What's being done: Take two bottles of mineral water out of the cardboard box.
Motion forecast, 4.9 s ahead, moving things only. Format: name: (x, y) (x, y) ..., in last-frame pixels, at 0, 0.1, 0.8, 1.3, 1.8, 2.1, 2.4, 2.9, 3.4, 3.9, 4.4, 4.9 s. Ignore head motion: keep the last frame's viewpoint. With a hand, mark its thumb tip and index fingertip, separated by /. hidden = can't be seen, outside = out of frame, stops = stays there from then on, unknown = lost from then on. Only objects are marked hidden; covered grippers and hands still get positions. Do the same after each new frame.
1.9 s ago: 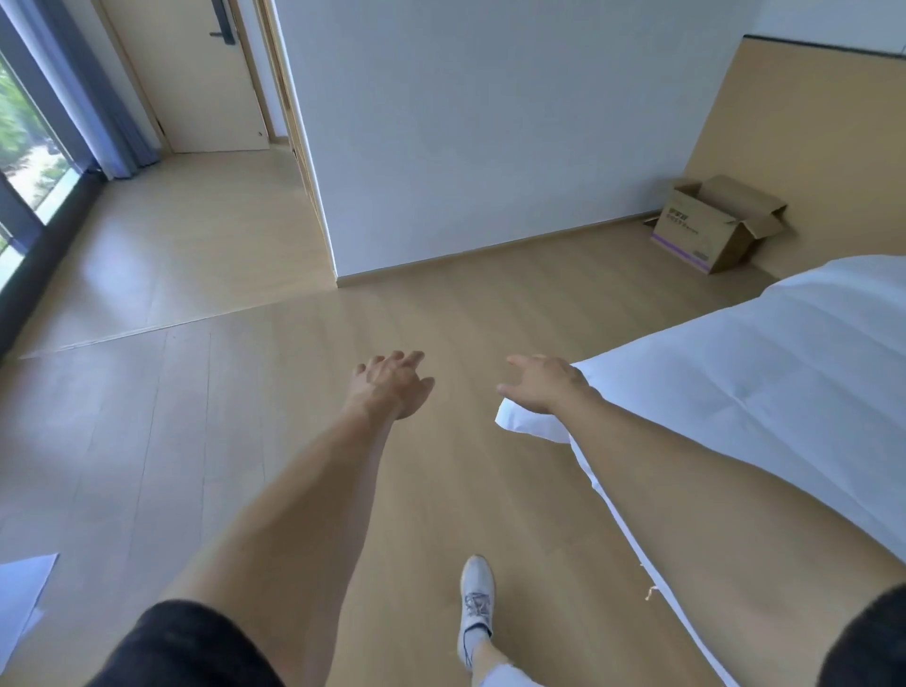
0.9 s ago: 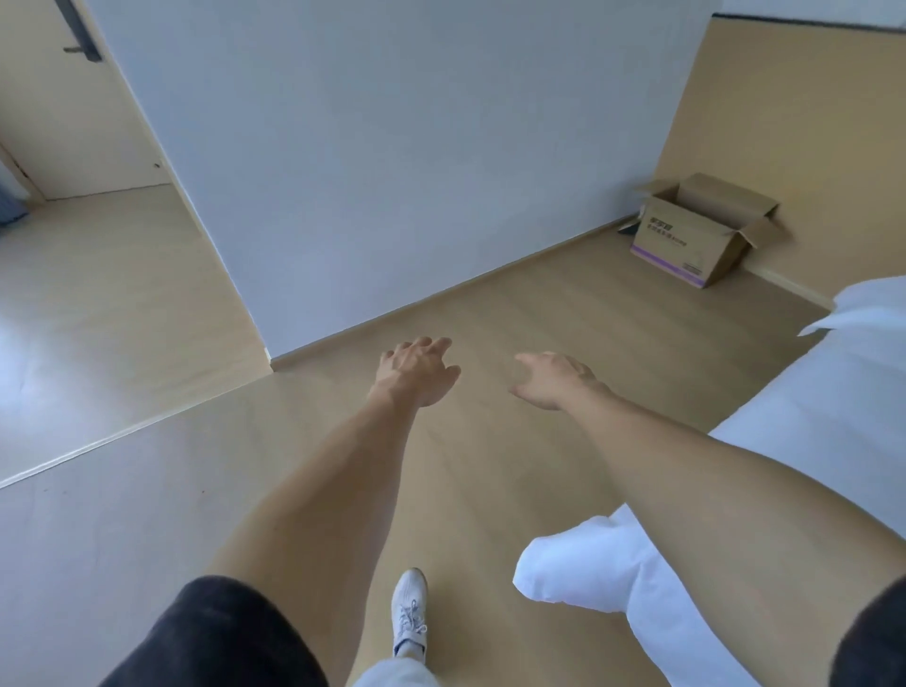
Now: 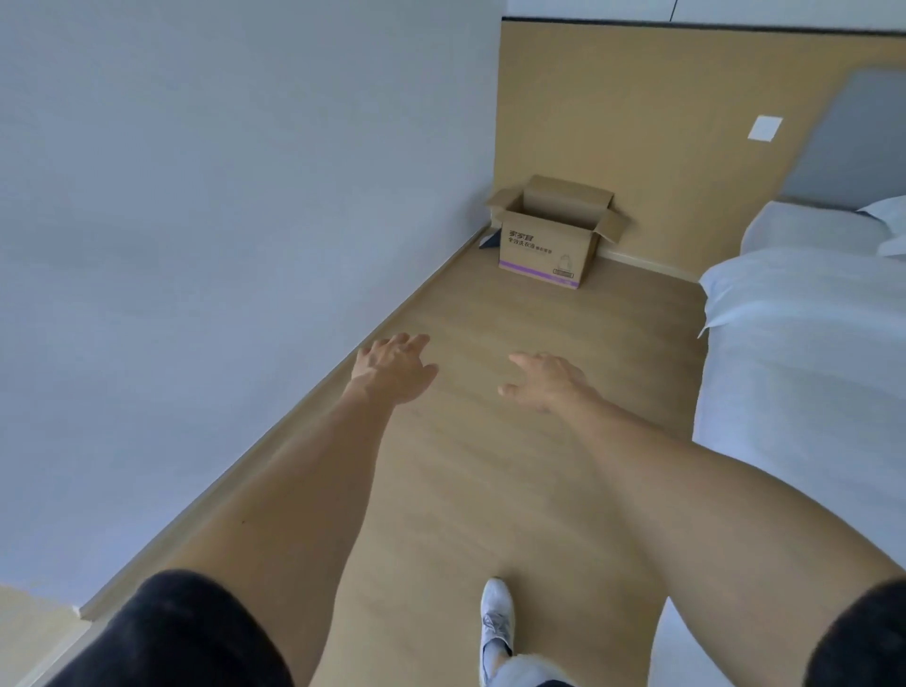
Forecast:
left hand: (435, 362)/(426, 335) (446, 328)/(438, 306) (514, 221)/(511, 212) (516, 159)/(518, 154) (529, 139)/(531, 134) (543, 129)/(544, 126) (555, 129)/(556, 126) (563, 136)/(565, 136) (552, 172)/(552, 174) (545, 210)/(545, 211) (533, 224)/(532, 224) (529, 236)/(528, 236)
right hand: (499, 387)/(512, 358) (507, 355)/(518, 330) (551, 240)/(564, 228) (544, 179)/(558, 174) (555, 150)/(562, 151) (562, 138)/(572, 136) (573, 137)/(582, 138) (570, 142)/(582, 146) (570, 181)/(579, 186) (569, 217)/(577, 222) (570, 225)/(577, 230) (571, 237)/(579, 239)

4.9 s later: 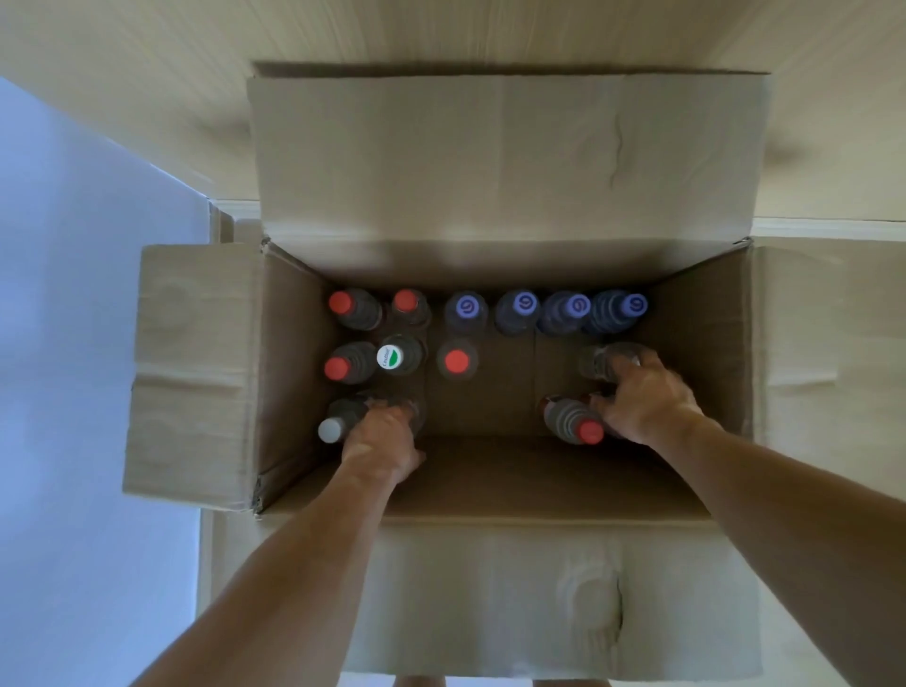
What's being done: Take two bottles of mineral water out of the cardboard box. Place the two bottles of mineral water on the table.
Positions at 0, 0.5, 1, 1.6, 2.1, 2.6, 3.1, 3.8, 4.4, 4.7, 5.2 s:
white-capped water bottle with red label: (406, 411) hidden hidden (463, 412) (465, 415) (482, 385) (468, 355) hidden hidden hidden hidden
white-capped water bottle with red label: (606, 361) (598, 363) (561, 369) (562, 372) (566, 373) (574, 351) (589, 368) (710, 374) hidden hidden hidden
left hand: (423, 451)/(410, 399) (401, 412)/(402, 412) (451, 409)/(458, 407) (461, 443)/(465, 384) (458, 440)/(464, 391) (478, 406)/(474, 357) (485, 294)/(477, 267) unknown
right hand: (591, 396)/(607, 354) (622, 375)/(613, 345) (575, 381)/(555, 351) (564, 389)/(557, 344) (567, 393)/(560, 347) (581, 382)/(585, 327) (608, 333)/(592, 298) unknown

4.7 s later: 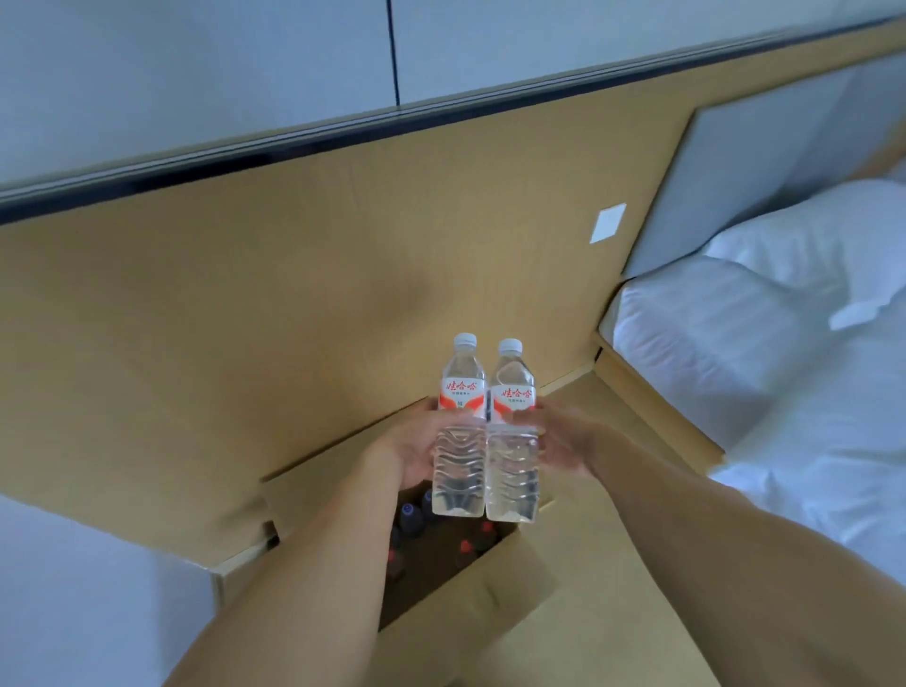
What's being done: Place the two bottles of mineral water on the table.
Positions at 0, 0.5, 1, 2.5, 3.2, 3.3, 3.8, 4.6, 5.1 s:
white-capped water bottle with red label: (462, 426) (821, 546) outside hidden hidden hidden hidden hidden hidden
white-capped water bottle with red label: (512, 432) (895, 591) outside hidden hidden hidden hidden hidden hidden
left hand: (486, 423)/(480, 410) (863, 545)/(841, 522) outside unknown
right hand: (497, 424)/(496, 411) (898, 573)/(859, 543) outside unknown

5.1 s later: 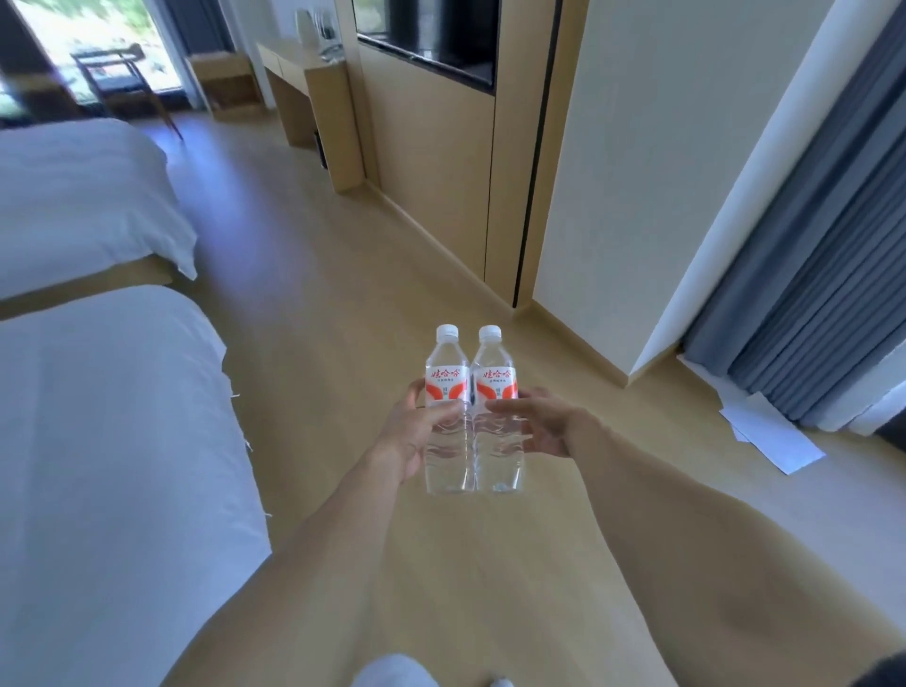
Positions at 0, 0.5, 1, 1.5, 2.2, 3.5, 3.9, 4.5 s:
white-capped water bottle with red label: (447, 411) (371, 324) (303, 254) (281, 218) (266, 170) (216, 118) (216, 102) (201, 83)
white-capped water bottle with red label: (495, 411) (409, 319) (336, 251) (310, 216) (292, 171) (234, 116) (233, 102) (216, 82)
left hand: (467, 409)/(448, 386) (386, 320)/(367, 304) (315, 248)/(299, 237) (290, 211)/(275, 208) (275, 166)/(260, 161) (221, 113)/(212, 113) (220, 98)/(212, 97) (204, 79)/(199, 78)
right hand: (484, 412)/(483, 406) (398, 319)/(400, 317) (326, 250)/(330, 249) (301, 214)/(303, 217) (285, 169)/(288, 174) (228, 112)/(232, 119) (227, 98)/(232, 104) (210, 79)/(216, 84)

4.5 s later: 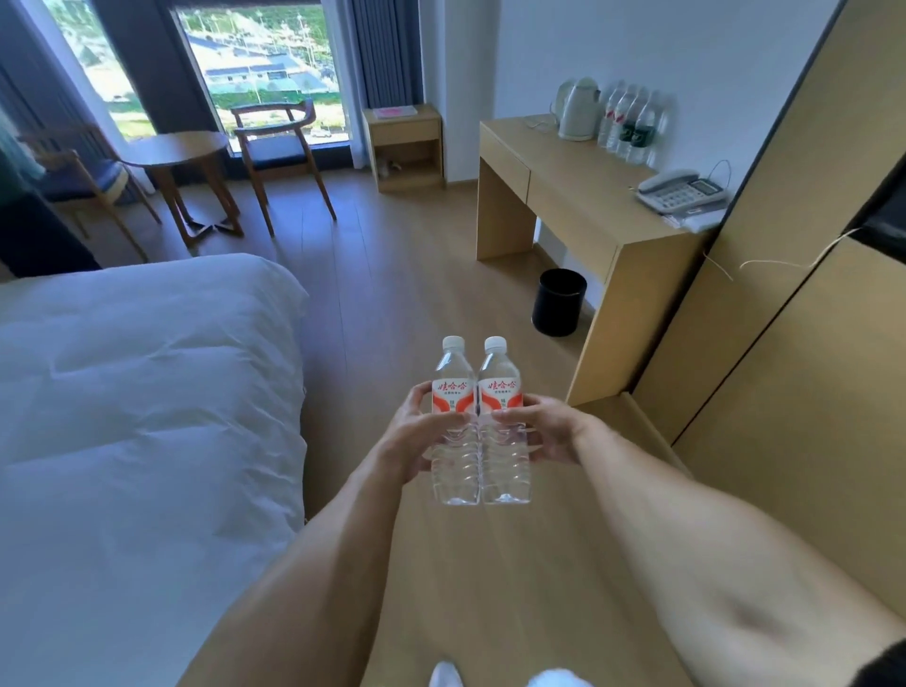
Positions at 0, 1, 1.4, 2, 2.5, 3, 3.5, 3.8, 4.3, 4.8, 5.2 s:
white-capped water bottle with red label: (454, 421) (451, 246) (471, 211) (502, 153) (571, 136) (620, 136) (632, 141) (631, 139) (626, 128) (636, 128) (649, 126)
white-capped water bottle with red label: (501, 421) (480, 246) (495, 210) (522, 159) (586, 139) (633, 139) (644, 145) (641, 141) (635, 126) stops
left hand: (473, 425)/(447, 387) (461, 235)/(449, 224) (479, 200)/(471, 193) (508, 144)/(509, 140) (568, 135)/(579, 120) (610, 139)/(623, 127) (621, 143)/(638, 129) (625, 137)/(638, 127) (623, 123)/(642, 103) (641, 118)/(658, 102) (656, 111)/(672, 99)
right hand: (492, 422)/(493, 409) (473, 238)/(474, 240) (486, 199)/(491, 206) (513, 153)/(523, 156) (577, 136)/(592, 136) (619, 142)/(640, 135) (629, 148)/(651, 140) (628, 142)/(653, 134) (638, 126)/(653, 110) (640, 127)/(656, 115) (640, 127)/(658, 115)

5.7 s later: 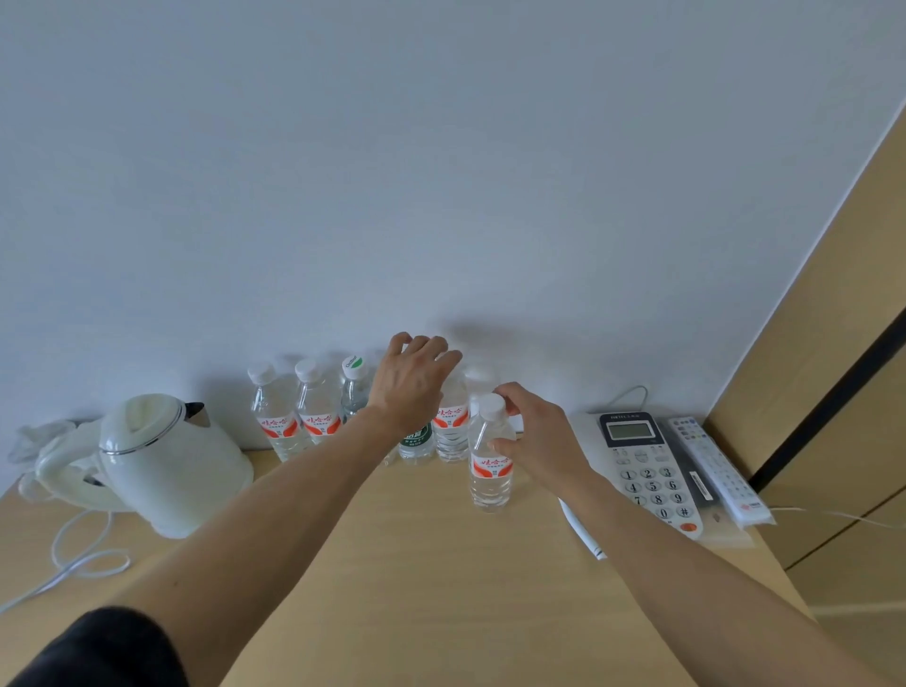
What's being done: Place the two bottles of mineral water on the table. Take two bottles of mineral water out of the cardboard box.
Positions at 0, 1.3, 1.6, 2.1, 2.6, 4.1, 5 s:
white-capped water bottle with red label: (491, 455) (490, 405) (490, 404) (489, 405) (488, 408) (488, 408) hidden
left hand: (432, 385)/(453, 352) (421, 398)/(451, 353) (422, 406)/(457, 356) (426, 410)/(451, 354) (439, 407)/(452, 353) (886, 632)/(855, 550) unknown
right hand: (491, 444)/(493, 400) (498, 390)/(489, 348) (490, 397)/(493, 348) (487, 397)/(489, 353) (497, 409)/(505, 339) outside unknown

